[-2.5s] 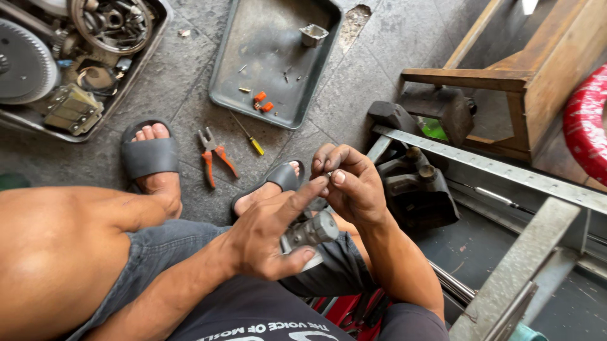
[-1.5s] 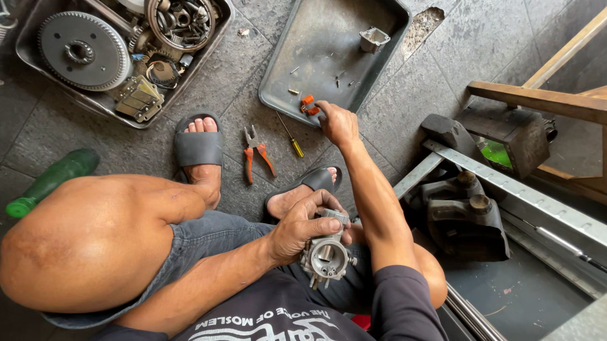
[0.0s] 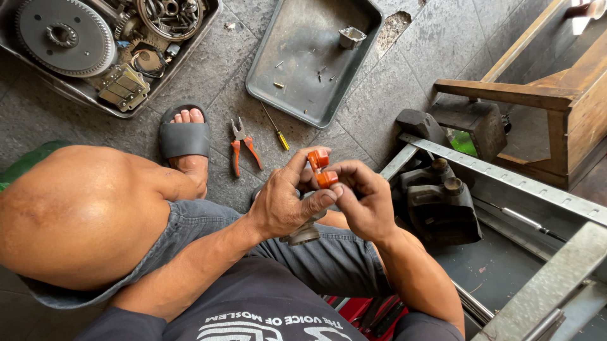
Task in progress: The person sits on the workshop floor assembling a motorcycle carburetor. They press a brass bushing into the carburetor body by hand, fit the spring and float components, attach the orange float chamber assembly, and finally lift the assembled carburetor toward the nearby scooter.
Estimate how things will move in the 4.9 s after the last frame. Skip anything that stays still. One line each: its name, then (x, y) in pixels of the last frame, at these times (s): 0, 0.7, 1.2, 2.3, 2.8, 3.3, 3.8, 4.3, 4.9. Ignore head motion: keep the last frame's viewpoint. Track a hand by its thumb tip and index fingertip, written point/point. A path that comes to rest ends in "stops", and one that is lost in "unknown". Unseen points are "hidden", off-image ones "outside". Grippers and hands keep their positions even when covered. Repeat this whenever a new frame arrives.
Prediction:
silver carburetor body: (303, 227) (304, 233) (306, 232) (308, 243) stops
orange carburetor float: (322, 169) (321, 182) (323, 182) (333, 199) (331, 201) (330, 204) stops
small float needle valve: hidden (370, 184) (369, 179) (340, 193) (334, 192) (332, 193) (332, 195) (332, 198) (332, 202)
left hand: (333, 198)/(325, 154) (302, 195)/(331, 182) (304, 199)/(330, 184) (314, 217)/(339, 211) (319, 221)/(334, 212) (319, 224)/(332, 214) (319, 224)/(333, 217) (319, 225)/(331, 221) (324, 233)/(332, 215)
right hand: (334, 184)/(329, 172) (371, 189)/(367, 176) (374, 183)/(364, 170) (348, 204)/(350, 192) (336, 203)/(345, 192) (334, 203)/(341, 194) (337, 205)/(340, 196) (340, 207)/(341, 199) (345, 214)/(347, 202)

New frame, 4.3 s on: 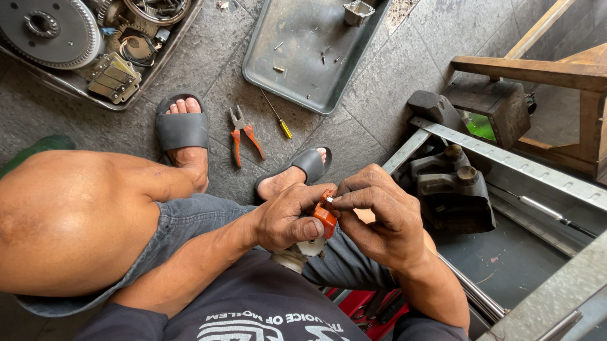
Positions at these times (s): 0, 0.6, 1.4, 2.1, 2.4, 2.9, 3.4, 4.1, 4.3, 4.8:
silver carburetor body: (303, 251) (304, 250) (293, 257) (301, 217) (293, 190) (283, 168) (287, 161) (295, 158) (300, 162) (308, 160)
orange carburetor float: (323, 215) (324, 214) (326, 219) (367, 197) (378, 203) (367, 200) (361, 196) (365, 186) (365, 185) (355, 178)
small float needle valve: (329, 200) (328, 204) (332, 216) (371, 195) (385, 201) (374, 198) (365, 193) (369, 185) (368, 184) hidden
left hand: (313, 231)/(330, 220) (318, 239)/(331, 214) (296, 214)/(341, 219) (273, 141)/(314, 168) (260, 134)/(291, 154) (251, 135)/(277, 149) (246, 132)/(278, 138) (241, 140)/(264, 132) (243, 147)/(265, 132) (259, 141)/(279, 134)
right hand: (339, 208)/(338, 201) (343, 216)/(344, 206) (340, 245)/(345, 212) (353, 237)/(383, 191) (361, 244)/(406, 185) (351, 245)/(395, 187) (343, 236)/(389, 185) (340, 218)/(390, 182) (341, 216)/(394, 180) (330, 212)/(378, 176)

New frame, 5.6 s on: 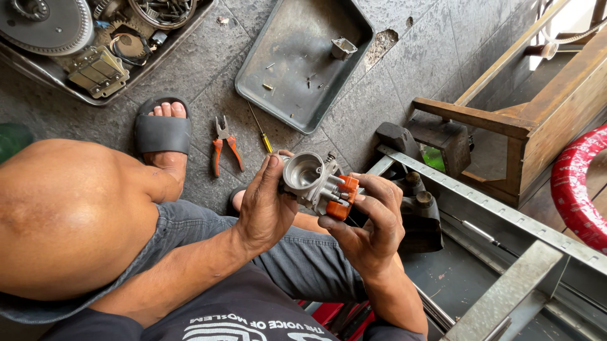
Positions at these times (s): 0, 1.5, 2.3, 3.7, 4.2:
silver carburetor body: (310, 178) (312, 176) (313, 178) (299, 216) (298, 205)
orange carburetor float: (342, 197) (337, 194) (336, 193) (312, 240) (313, 226)
left hand: (271, 158)/(292, 156) (277, 156)/(296, 157) (275, 155)/(296, 154) (287, 179)/(303, 182) (285, 168)/(300, 174)
right hand: (315, 220)/(358, 194) (315, 208)/(349, 188) (321, 212)/(351, 188) (271, 34)/(287, 25) (268, 38)/(282, 30)

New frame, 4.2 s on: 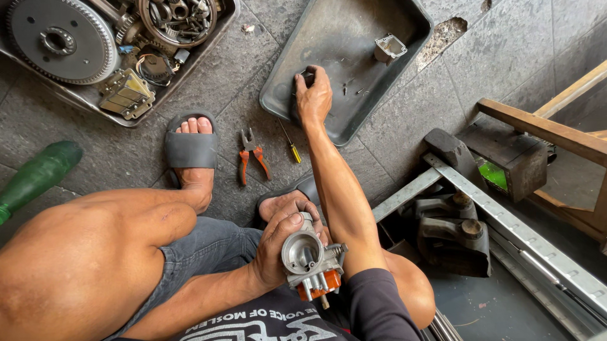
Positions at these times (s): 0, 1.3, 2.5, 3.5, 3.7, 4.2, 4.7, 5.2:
silver carburetor body: (307, 257) (303, 252) (303, 251) (319, 288) (323, 288) (317, 299) stops
orange carburetor float: (320, 284) (311, 278) (311, 276) (341, 292) (346, 293) (341, 304) (344, 300) (346, 301)
thin silver float pivot pin: hidden hidden hidden (345, 247) (350, 246) (349, 257) (352, 259) (352, 266)
left hand: (296, 216)/(315, 218) (292, 220)/(311, 230) (292, 220)/(310, 226) (319, 333)/(337, 290) (327, 329)/(348, 278) (325, 333)/(340, 264) (327, 332)/(343, 276) (327, 333)/(348, 286)
right hand: (292, 53)/(309, 42) (392, 264)/(396, 249) (335, 295)/(333, 291) (326, 301)/(371, 264) (333, 305)/(372, 268) (344, 333)/(379, 289) (344, 314)/(353, 305) (348, 310)/(352, 305)

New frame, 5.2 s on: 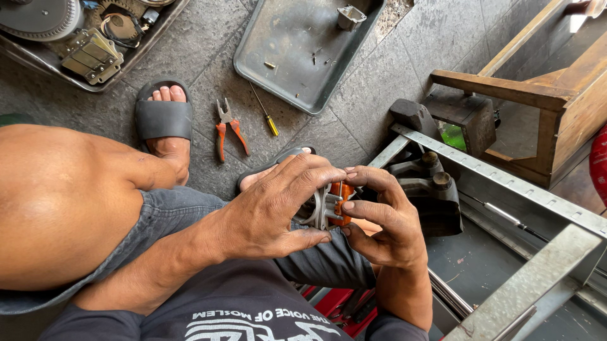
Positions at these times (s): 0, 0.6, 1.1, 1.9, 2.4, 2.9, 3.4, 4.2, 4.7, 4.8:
silver carburetor body: (317, 206) (310, 206) (310, 206) (310, 203) (307, 201) (305, 197) (304, 190) (297, 139) (441, 116) (484, 151)
orange carburetor float: (340, 204) (337, 205) (337, 202) (335, 200) (332, 199) (330, 196) (324, 187) (325, 144) (453, 163) (480, 201)
left hand: (326, 239)/(342, 172) (324, 242)/(330, 185) (327, 228)/(322, 178) (327, 223)/(322, 178) (323, 221)/(319, 178) (320, 217)/(318, 176) (319, 219)/(315, 159) (318, 191)/(312, 106) (544, 283)/(582, 47) (473, 241)/(549, 80)
right hand: (343, 225)/(347, 204) (342, 225)/(346, 191) (345, 218)/(342, 183) (342, 215)/(336, 183) (338, 214)/(331, 183) (334, 209)/(328, 179) (330, 207)/(331, 171) (314, 161)/(327, 85) (440, 182)/(474, 64) (458, 197)/(486, 76)

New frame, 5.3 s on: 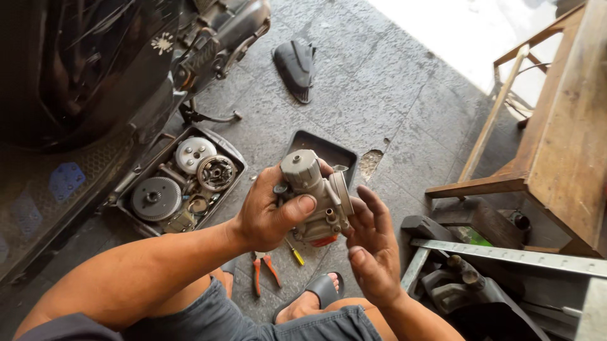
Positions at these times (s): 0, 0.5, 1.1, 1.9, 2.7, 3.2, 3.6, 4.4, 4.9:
silver carburetor body: (315, 197) (283, 268) (294, 284) (330, 287) stops
left hand: (307, 204)/(324, 177) (274, 291)/(289, 231) (298, 300)/(316, 264) (266, 292)/(299, 292) (280, 304)/(296, 290) (267, 282)/(294, 286) (283, 283)/(297, 285) (305, 302)/(311, 290) (304, 304)/(311, 291)
right hand: (358, 253)/(362, 188) (336, 262)/(334, 236) (339, 273)/(338, 254) (360, 274)/(343, 246) (373, 261)/(335, 235) (356, 264)/(329, 242) (357, 263)/(329, 238) (356, 264)/(330, 244) (351, 269)/(327, 243)

